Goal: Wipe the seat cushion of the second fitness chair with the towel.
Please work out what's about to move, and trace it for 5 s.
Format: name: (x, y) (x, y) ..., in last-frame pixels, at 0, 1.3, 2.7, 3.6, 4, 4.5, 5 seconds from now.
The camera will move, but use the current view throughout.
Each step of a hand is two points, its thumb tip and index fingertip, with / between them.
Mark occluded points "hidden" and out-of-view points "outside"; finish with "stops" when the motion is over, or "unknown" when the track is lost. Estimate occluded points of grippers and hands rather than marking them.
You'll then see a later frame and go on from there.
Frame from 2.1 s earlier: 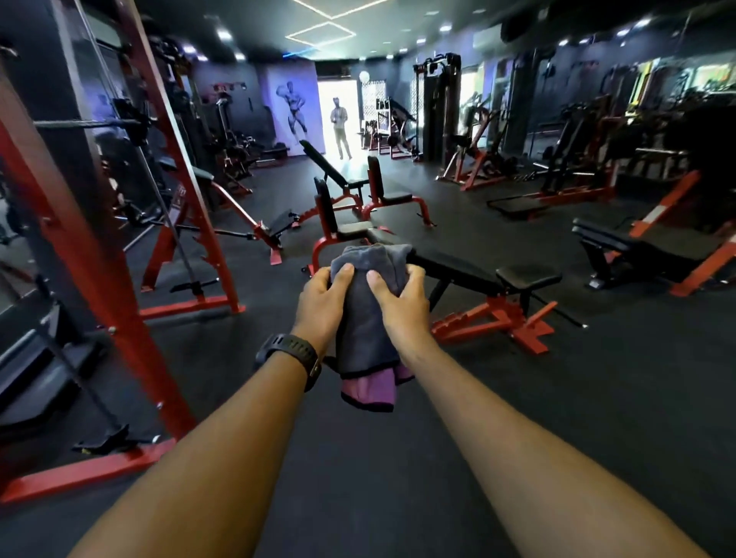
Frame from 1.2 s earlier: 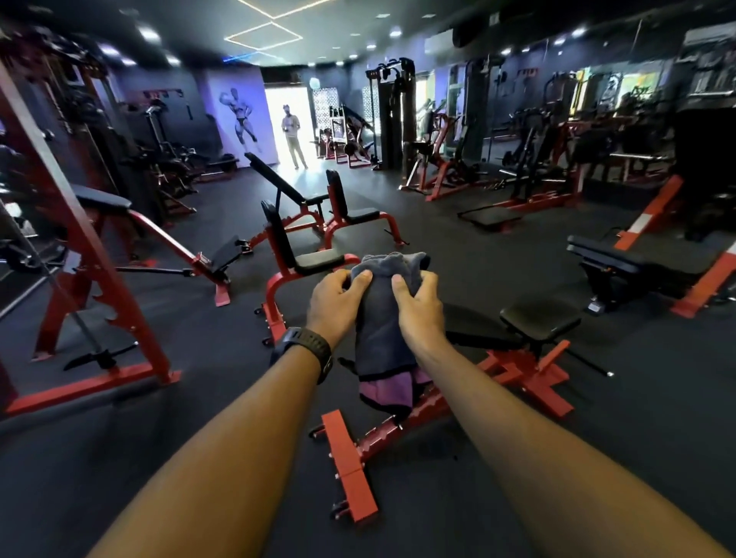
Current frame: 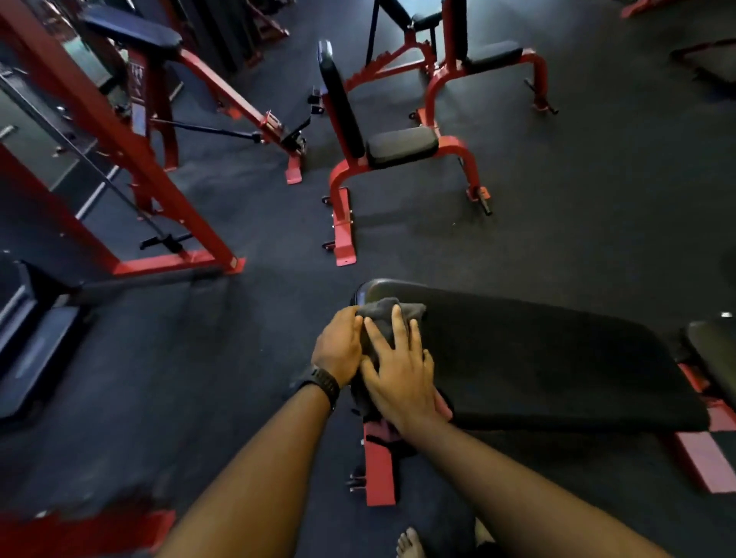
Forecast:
gray and pink towel: (397, 357) (444, 335) (454, 318) (434, 323) (459, 360) (462, 358) (488, 369)
left hand: (359, 319)/(366, 312) (380, 340)/(365, 290) (394, 333)/(373, 296) (410, 332)/(384, 293) (410, 329)/(389, 291) (428, 323)/(406, 291) (443, 326)/(422, 294)
right hand: (362, 355)/(369, 317) (422, 329)/(434, 299) (433, 312)/(440, 281) (409, 319)/(409, 282) (431, 353)/(433, 318) (438, 355)/(435, 319) (461, 362)/(463, 329)

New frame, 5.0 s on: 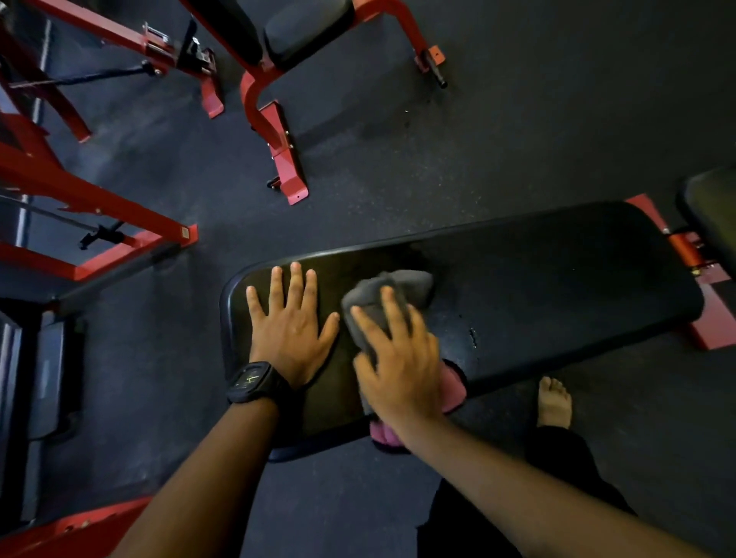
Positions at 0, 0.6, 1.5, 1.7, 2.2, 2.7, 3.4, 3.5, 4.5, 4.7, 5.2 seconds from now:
gray and pink towel: (397, 351) (394, 330) (472, 333) (400, 332) (414, 344) (442, 337) (444, 271) (480, 261) (483, 251) (526, 306) (534, 291)
left hand: (335, 310)/(309, 269) (345, 298)/(323, 262) (365, 295)/(342, 258) (353, 292)/(341, 257) (357, 289)/(341, 255) (380, 288)/(357, 254) (396, 281)/(371, 247) (401, 279)/(374, 247) (428, 273)/(404, 241) (438, 272)/(414, 240) (440, 270)/(418, 238)
right hand: (361, 353)/(361, 306) (355, 331)/(351, 288) (440, 323)/(451, 280) (359, 328)/(359, 284) (375, 342)/(376, 294) (409, 330)/(408, 286) (416, 276)/(406, 235) (451, 258)/(455, 217) (458, 249)/(455, 210) (493, 298)/(498, 259) (502, 288)/(509, 248)

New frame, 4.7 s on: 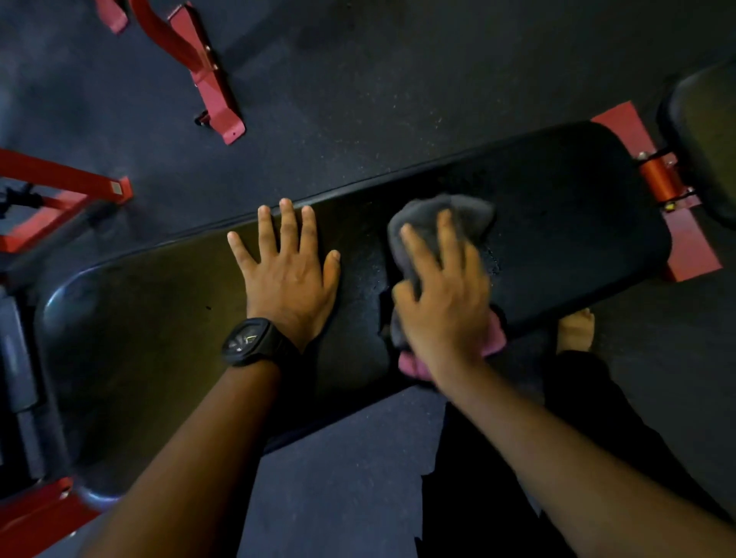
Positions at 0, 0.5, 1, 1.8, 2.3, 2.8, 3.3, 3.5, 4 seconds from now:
gray and pink towel: (443, 285) (456, 262) (463, 249) (434, 203) (458, 201) (478, 195) (496, 182) (535, 253) (543, 247)
left hand: (334, 248)/(304, 204) (336, 244)/(309, 201) (349, 243)/(319, 200) (372, 229)/(343, 187) (391, 228)/(361, 186) (407, 224)/(376, 180) (420, 220)/(389, 176) (429, 218)/(397, 173) (459, 212)/(422, 169)
right hand: (402, 278)/(410, 224) (417, 260)/(426, 207) (423, 248)/(430, 194) (399, 208)/(388, 154) (427, 207)/(417, 155) (444, 200)/(440, 146) (464, 182)/(465, 130) (495, 247)/(505, 198) (504, 248)/(507, 197)

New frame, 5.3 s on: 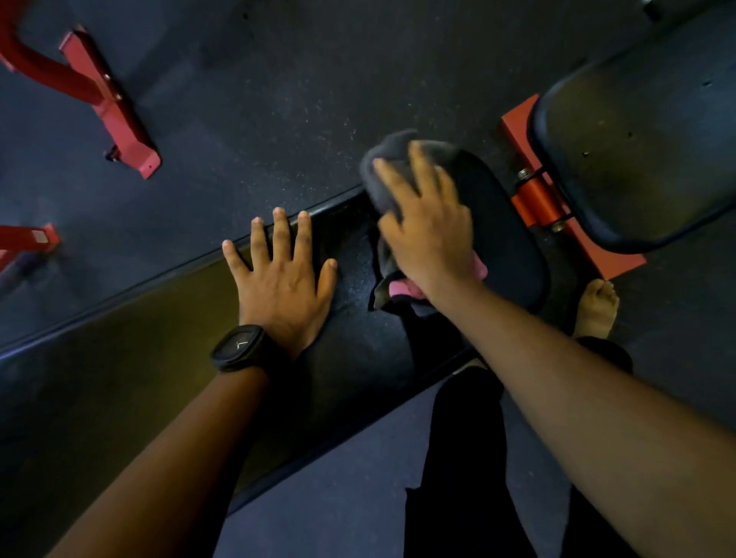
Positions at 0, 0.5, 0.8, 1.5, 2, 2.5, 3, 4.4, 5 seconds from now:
gray and pink towel: (416, 216) (435, 209) (418, 265) (470, 200) (467, 189) (477, 194) (495, 275) (599, 140) (637, 92)
left hand: (331, 257)/(300, 211) (351, 246)/(320, 205) (366, 244)/(337, 202) (383, 230)/(353, 192) (396, 220)/(366, 183) (414, 212)/(385, 175) (433, 198)/(409, 162) (570, 185)/(521, 113) (625, 182)/(551, 93)
right hand: (385, 218)/(383, 160) (408, 208)/(404, 154) (378, 273)/(358, 226) (443, 197)/(442, 146) (438, 184)/(440, 132) (451, 197)/(448, 145) (458, 280)/(456, 225) (552, 179)/(536, 133) (600, 126)/(578, 73)

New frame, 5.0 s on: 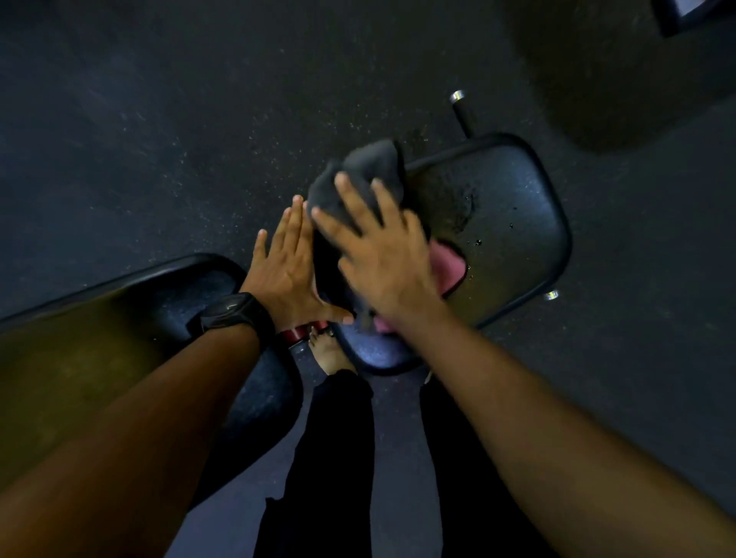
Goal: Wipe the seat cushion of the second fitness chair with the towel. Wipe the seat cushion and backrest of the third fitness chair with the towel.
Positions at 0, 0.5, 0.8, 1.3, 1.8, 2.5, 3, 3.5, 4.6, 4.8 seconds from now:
gray and pink towel: (374, 230) (379, 228) (425, 290) (449, 284) (505, 258) (449, 267) (474, 237) (521, 181) hidden hidden
left hand: (359, 318)/(310, 206) (356, 306)/(311, 200) (354, 288)/(308, 193) (361, 249)/(312, 190) (381, 239)/(348, 177) (405, 223)/(381, 165) (384, 228)/(375, 177) (540, 58)/(541, 45) unknown
right hand: (344, 256)/(318, 203) (346, 249)/(323, 197) (380, 304)/(395, 251) (397, 294)/(428, 245) (452, 262)/(494, 210) (396, 272)/(408, 215) unknown

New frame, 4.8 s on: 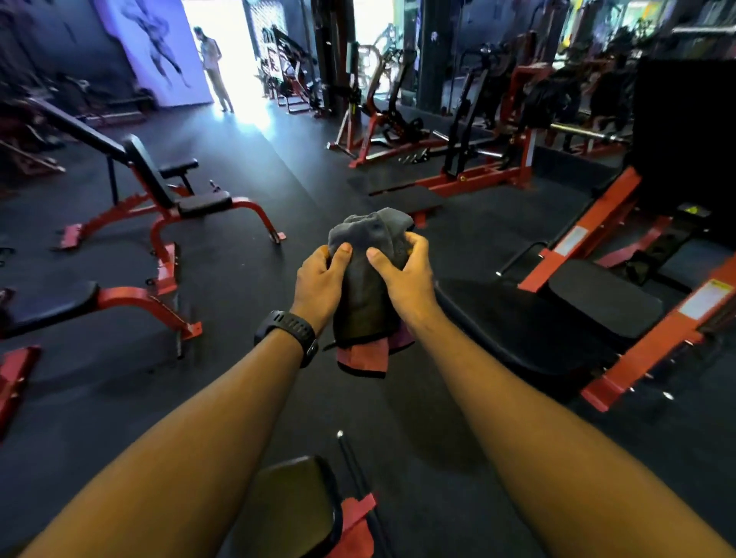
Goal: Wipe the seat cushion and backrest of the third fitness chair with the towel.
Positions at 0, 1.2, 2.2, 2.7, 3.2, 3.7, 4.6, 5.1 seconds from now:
gray and pink towel: (370, 290) (227, 166) (33, 167) outside outside (11, 307) (33, 304) (37, 307)
left hand: (346, 244)/(351, 258) (198, 138)/(199, 147) outside/(3, 159) outside outside (0, 318)/outside (31, 314)/outside (33, 315)/outside
right hand: (370, 250)/(400, 236) (216, 135)/(219, 128) (15, 145)/(12, 140) outside outside outside (24, 312)/(3, 310) (27, 313)/(5, 312)

